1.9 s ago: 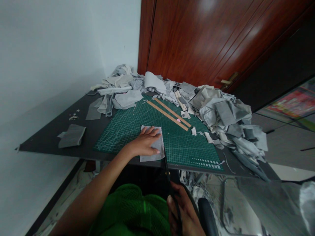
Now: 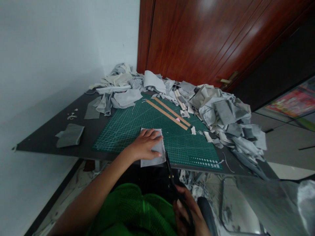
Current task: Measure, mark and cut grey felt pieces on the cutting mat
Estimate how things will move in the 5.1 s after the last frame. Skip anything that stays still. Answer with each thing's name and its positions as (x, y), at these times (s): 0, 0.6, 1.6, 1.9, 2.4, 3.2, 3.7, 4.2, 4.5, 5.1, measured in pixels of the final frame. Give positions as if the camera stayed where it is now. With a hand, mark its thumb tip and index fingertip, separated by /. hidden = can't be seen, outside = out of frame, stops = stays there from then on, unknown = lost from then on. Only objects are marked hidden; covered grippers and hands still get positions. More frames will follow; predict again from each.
black scissors: (172, 180) (170, 177) (169, 177) (169, 177) (169, 176) (169, 176) (168, 170) stops
left hand: (160, 156)/(163, 138) (163, 154)/(161, 132) stops
right hand: (177, 198)/(174, 189) (173, 193)/(171, 183) (171, 193)/(169, 182) (171, 194)/(170, 182) (171, 195)/(171, 183) (171, 193)/(170, 183) (170, 183)/(169, 175) (168, 182)/(168, 173) stops

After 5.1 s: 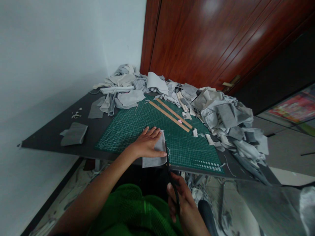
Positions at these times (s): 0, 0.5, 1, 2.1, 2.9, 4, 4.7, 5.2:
grey rectangular felt piece: (155, 148) (155, 149) (155, 148) (158, 156) stops
black scissors: (169, 170) (169, 170) (170, 170) (175, 171) (175, 171) (175, 171) (173, 164) (174, 166)
left hand: (166, 156)/(164, 132) (167, 156)/(163, 133) (166, 156)/(164, 133) (162, 146)/(164, 143) stops
right hand: (170, 184)/(169, 175) (169, 184)/(169, 176) (171, 184)/(170, 177) (178, 184)/(176, 176) (177, 183)/(176, 174) (178, 184)/(176, 175) (174, 174)/(174, 168) (174, 176)/(174, 169)

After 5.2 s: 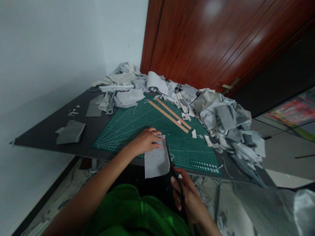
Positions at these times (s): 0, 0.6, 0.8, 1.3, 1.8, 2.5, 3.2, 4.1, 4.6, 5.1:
grey rectangular felt piece: (157, 157) (157, 157) (156, 157) (157, 157) (156, 157) (156, 157) (156, 157) (157, 156) (156, 155) (157, 132)
black scissors: (172, 167) (172, 168) (172, 168) (172, 168) (172, 165) (170, 163) (170, 163) (216, 171) (218, 164) (219, 156)
left hand: (161, 148)/(161, 144) (160, 148)/(161, 144) (160, 148)/(161, 144) (160, 148)/(162, 144) (160, 148)/(162, 142) (161, 147)/(164, 140) (160, 148)/(163, 140) (165, 150)/(167, 145) (164, 148)/(164, 132) (162, 125)/(165, 111)
right hand: (172, 177)/(172, 170) (172, 178)/(172, 169) (173, 179)/(173, 170) (173, 179)/(173, 170) (175, 173)/(174, 168) (170, 170)/(170, 164) (169, 172)/(169, 164) (215, 180)/(216, 174) unknown

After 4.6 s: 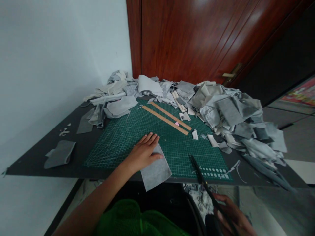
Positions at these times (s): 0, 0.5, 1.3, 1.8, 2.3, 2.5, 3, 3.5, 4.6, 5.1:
grey rectangular felt piece: (154, 165) (154, 139) (152, 140) (153, 146) (161, 145) (163, 144) (167, 141) (168, 143) stops
black scissors: (225, 171) (226, 161) (195, 118) (199, 115) stops
left hand: (162, 156)/(160, 138) (159, 131)/(160, 115) (155, 128)/(159, 123) (160, 136)/(161, 128) (168, 126)/(166, 128) (168, 124)/(165, 126) (168, 125)/(167, 123) (169, 125)/(170, 125) (169, 125)/(169, 126) (170, 125)/(169, 128)

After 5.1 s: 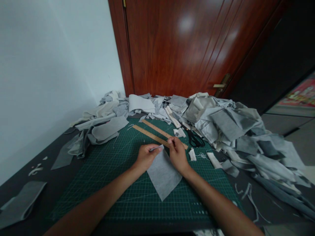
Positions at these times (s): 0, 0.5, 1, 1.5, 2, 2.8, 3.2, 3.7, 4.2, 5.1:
grey rectangular felt piece: (163, 172) (161, 161) (164, 163) (164, 160) (167, 157) (164, 156) (163, 154) (163, 155) (157, 161) (156, 162)
left hand: (162, 148)/(162, 151) (155, 141)/(155, 145) (160, 144)/(158, 147) (158, 143)/(156, 147) (160, 144)/(158, 148) (156, 142)/(154, 147) (155, 141)/(154, 146) (156, 141)/(155, 145) (156, 146)/(155, 137) (166, 160)/(158, 152)
right hand: (170, 140)/(168, 144) (198, 132)/(199, 128) (162, 146)/(162, 150) (186, 132)/(190, 125) (168, 141)/(167, 146) (172, 139)/(171, 144) (196, 131)/(193, 131) (169, 144)/(168, 138) (162, 150)/(162, 152) (163, 152)/(164, 155)

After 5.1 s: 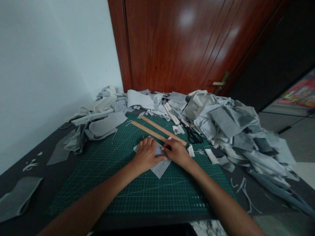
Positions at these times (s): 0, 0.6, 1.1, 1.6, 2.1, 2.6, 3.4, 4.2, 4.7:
left hand: (165, 156)/(157, 148) (165, 157)/(157, 148) (165, 157)/(157, 148) (165, 158)/(161, 144) (162, 152)/(163, 148) (161, 145)/(160, 146) (161, 144)/(162, 144) stops
right hand: (163, 149)/(164, 151) (164, 143)/(165, 146) (165, 146)/(163, 151) (167, 142)/(166, 146) (163, 146)/(162, 150) (163, 144)/(163, 144) (165, 144)/(161, 141) (168, 143)/(164, 145) (167, 148)/(160, 145)

